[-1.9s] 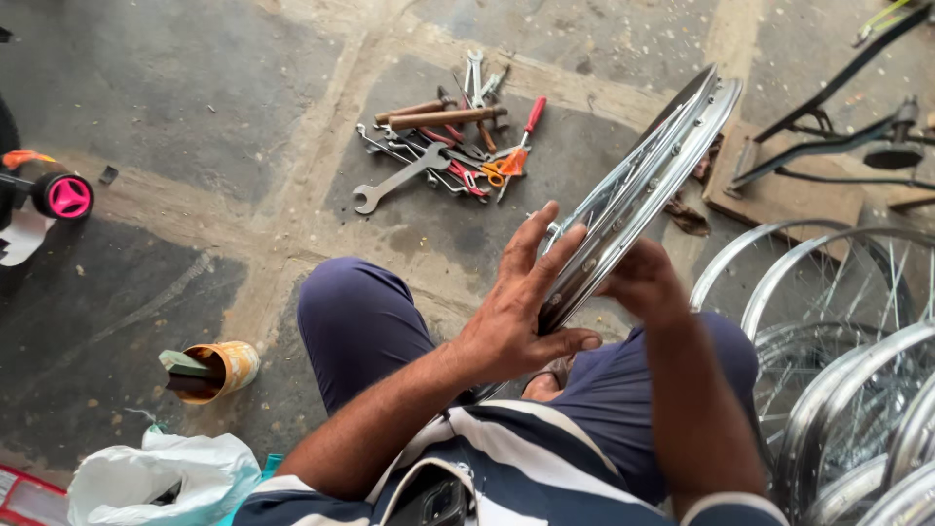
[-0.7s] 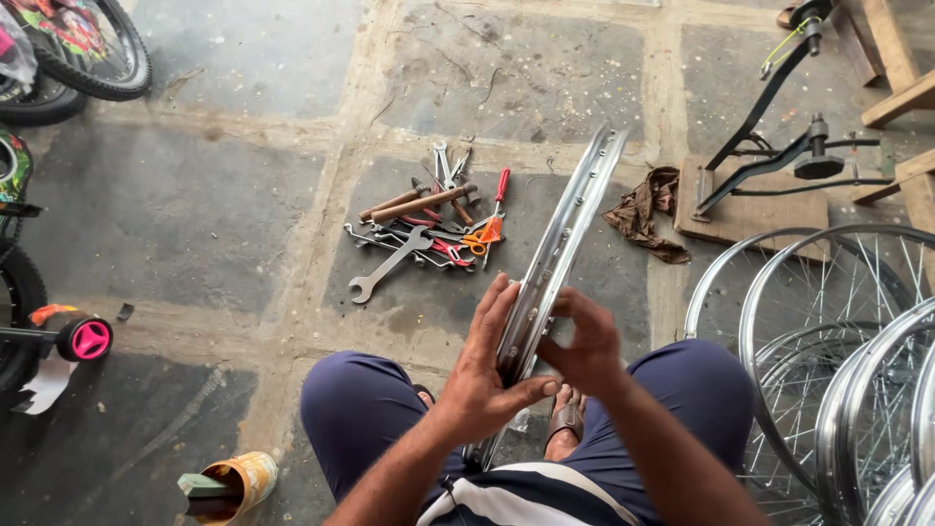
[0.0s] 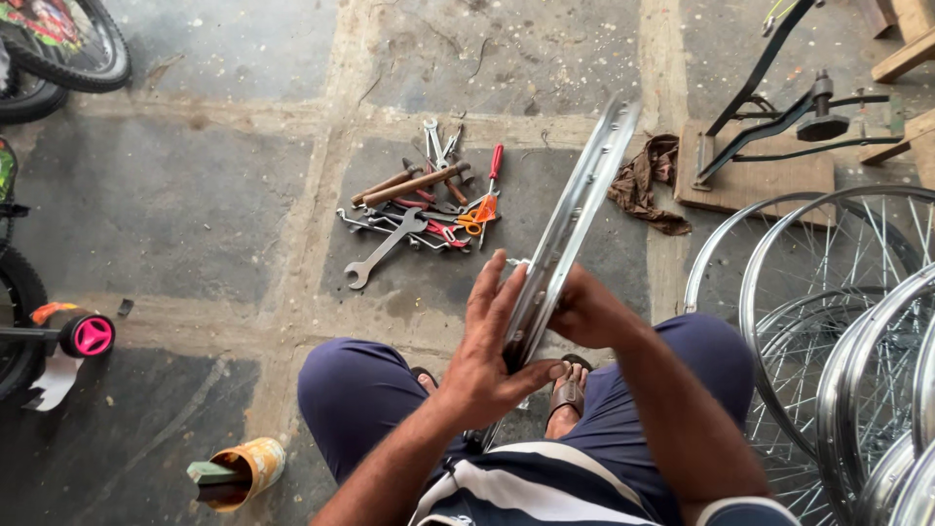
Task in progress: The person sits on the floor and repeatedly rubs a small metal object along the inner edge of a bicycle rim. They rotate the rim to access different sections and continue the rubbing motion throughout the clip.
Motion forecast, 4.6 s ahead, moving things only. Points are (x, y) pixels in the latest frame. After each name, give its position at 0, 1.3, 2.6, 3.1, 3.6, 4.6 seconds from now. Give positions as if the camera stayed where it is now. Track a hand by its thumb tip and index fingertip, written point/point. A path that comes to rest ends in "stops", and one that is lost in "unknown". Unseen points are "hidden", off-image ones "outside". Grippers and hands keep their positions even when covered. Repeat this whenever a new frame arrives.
chrome spoked bicycle wheel: (562, 260) (552, 259) (555, 258) (547, 276) (550, 270) (570, 283)
small metal spoke key: hidden hidden (574, 291) (571, 298) (576, 292) (590, 309)
left hand: (561, 377)/(517, 270) (551, 332)/(520, 227) (520, 274)/(548, 255) (483, 280)/(520, 259) (534, 340)/(522, 235) (541, 296)/(565, 277)
right hand: (521, 335)/(510, 325) (566, 294)/(569, 276) (538, 285)/(545, 258) (548, 307)/(539, 268) (575, 273)/(589, 249) (563, 317)/(571, 280)

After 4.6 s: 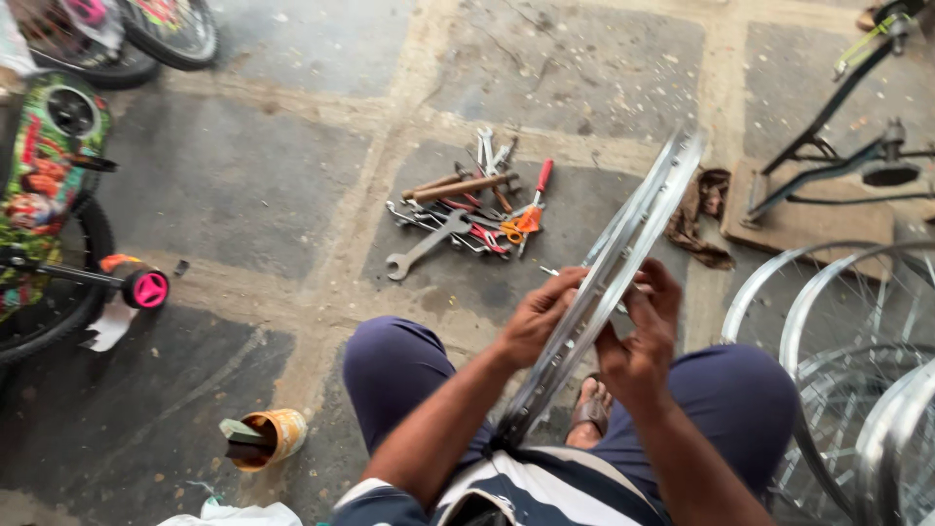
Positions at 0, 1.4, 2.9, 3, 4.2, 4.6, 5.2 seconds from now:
left hand: (572, 295)/(596, 280) (582, 282)/(607, 296) (565, 293)/(596, 285) (566, 294)/(593, 281) (564, 292)/(584, 290) (565, 297)/(593, 291) (468, 343)/(469, 347)
right hand: (593, 316)/(605, 280) (588, 321)/(582, 274) (604, 284)/(614, 252) (588, 285)/(603, 252) (593, 294)/(602, 258) (572, 323)/(565, 283) (622, 280)/(631, 262)

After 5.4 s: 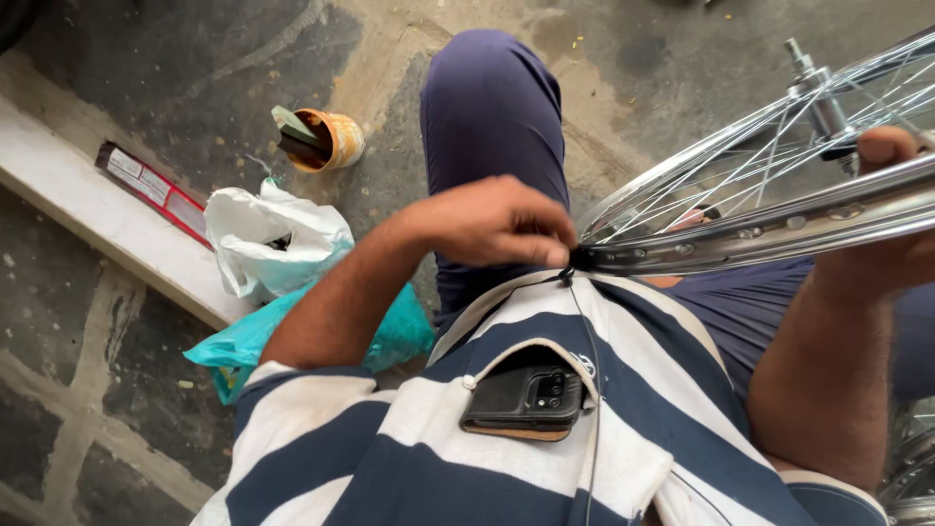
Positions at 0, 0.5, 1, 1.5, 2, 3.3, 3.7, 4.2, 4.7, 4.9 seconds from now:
chrome spoked bicycle wheel: (818, 153) outside (907, 131) (918, 137) outside (884, 121) (878, 104) (885, 116) (840, 136) (859, 126)
small metal spoke key: hidden hidden hidden hidden hidden (823, 193) (832, 195) (843, 196) (857, 198) (854, 184)
left hand: (562, 263)/(570, 244) (553, 247)/(578, 233) (748, 195)/(795, 130) (752, 214)/(793, 109) (774, 203)/outside (748, 256)/(821, 103) (784, 225)/(866, 52) (730, 245)/(819, 86) (767, 128)/(812, 139) (765, 131)/(814, 130)
right hand: (852, 151)/(891, 130) (799, 144)/(897, 105) (747, 155)/(850, 117) (745, 153)/(842, 118) (790, 160)/(883, 110) (768, 156)/(808, 136) (809, 185)/(822, 167) (827, 163)/(824, 121) (760, 175)/(811, 115) (797, 149)/(893, 96)

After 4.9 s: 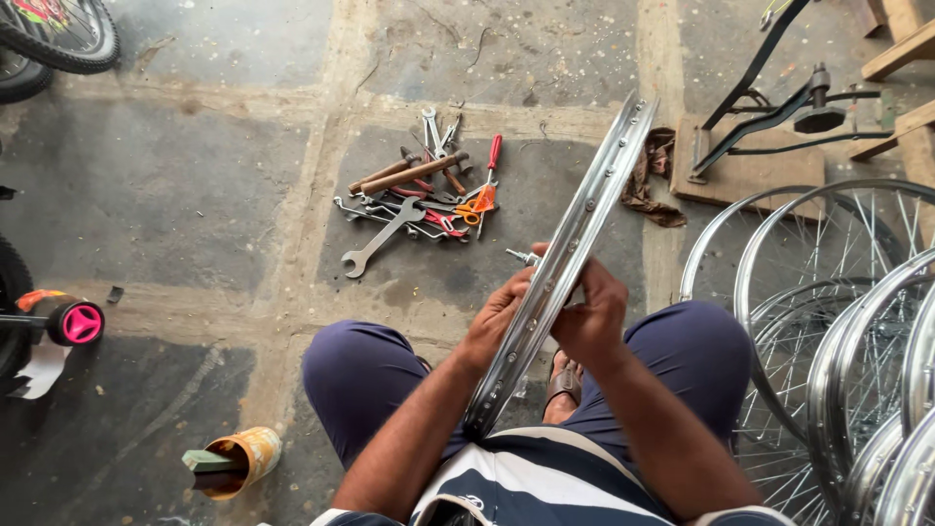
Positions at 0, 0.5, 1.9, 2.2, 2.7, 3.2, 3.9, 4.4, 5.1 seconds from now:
left hand: (525, 282)/(552, 270) (531, 283)/(556, 283) (536, 280)/(564, 282) (525, 283)/(554, 275) (523, 290)/(549, 274) (525, 290)/(550, 278) (528, 294)/(553, 279) (532, 283)/(553, 279) (526, 292)/(548, 304)
right hand: (537, 289)/(556, 248) (538, 320)/(543, 274) (544, 316)/(546, 277) (536, 296)/(548, 265) (526, 288)/(544, 257) (531, 290)/(543, 270) (530, 290)/(541, 272) (545, 285)/(569, 279) (546, 284)/(561, 274)

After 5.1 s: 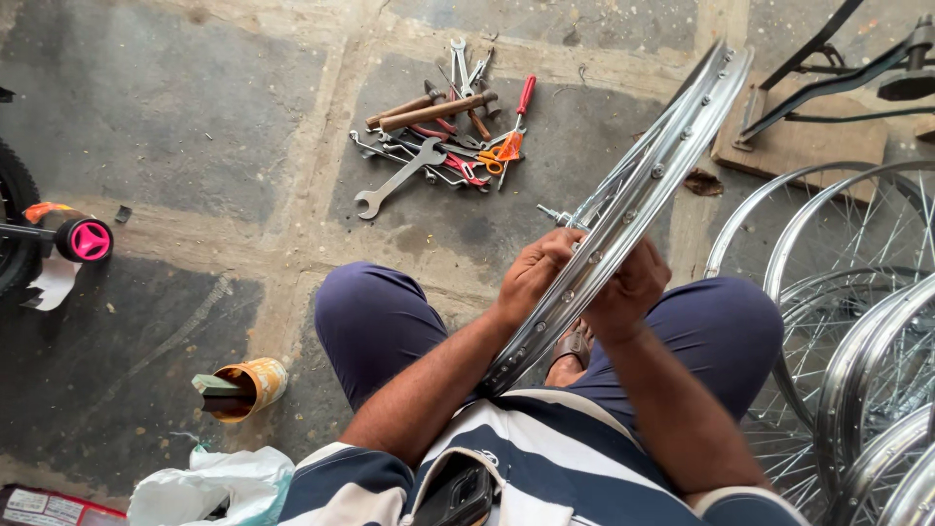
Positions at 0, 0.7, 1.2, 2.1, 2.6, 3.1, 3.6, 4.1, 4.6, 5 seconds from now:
chrome spoked bicycle wheel: (619, 222) (612, 227) (614, 232) (595, 217) (603, 211) (608, 215) (598, 218) (599, 225) stops
small metal spoke key: hidden hidden (634, 270) hidden hidden hidden (621, 243) (622, 249) (634, 243) (628, 253)
left hand: (558, 246)/(580, 261) (563, 231)/(584, 245) (571, 239)/(598, 262) (575, 304)/(577, 194) (579, 312)/(572, 204) (575, 316)/(577, 197) (556, 233)/(577, 199) (576, 223)/(604, 225) (572, 231)/(598, 226) (574, 220)/(604, 228)
right hand: (583, 239)/(600, 229) (594, 240)/(594, 222) (600, 284)/(592, 232) (591, 265)/(599, 233) (579, 245)/(607, 247) (610, 242)/(621, 225) (594, 234)/(609, 214) (566, 242)/(591, 198) (593, 226)/(619, 198) (575, 255)/(603, 193)

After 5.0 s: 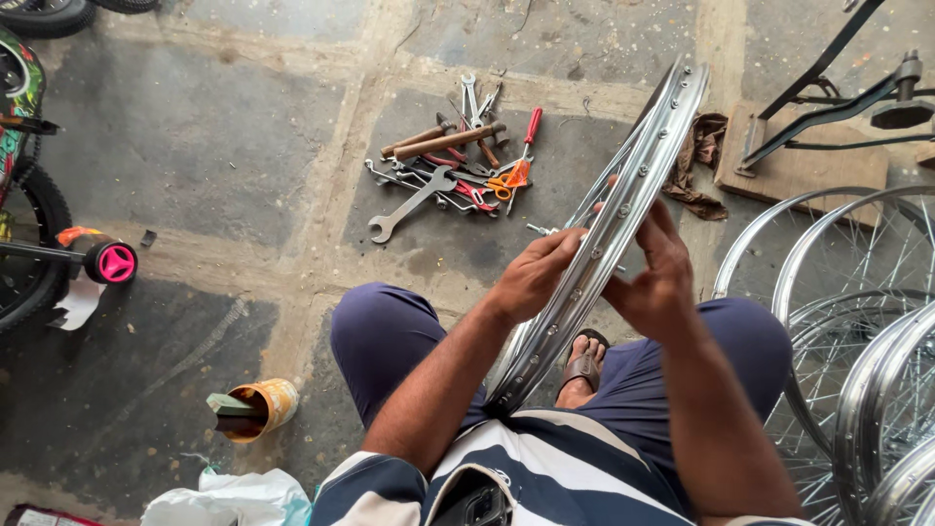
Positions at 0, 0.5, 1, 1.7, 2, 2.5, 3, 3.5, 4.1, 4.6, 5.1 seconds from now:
right hand: (574, 267)/(600, 208) (588, 249)/(618, 210) (569, 283)/(577, 231) (573, 280)/(582, 238) (582, 293)/(587, 241) (579, 271)/(602, 226) (595, 253)/(613, 214) (589, 240)/(614, 223) (615, 252)/(625, 213) (603, 251)/(609, 216) (576, 258)/(582, 221)

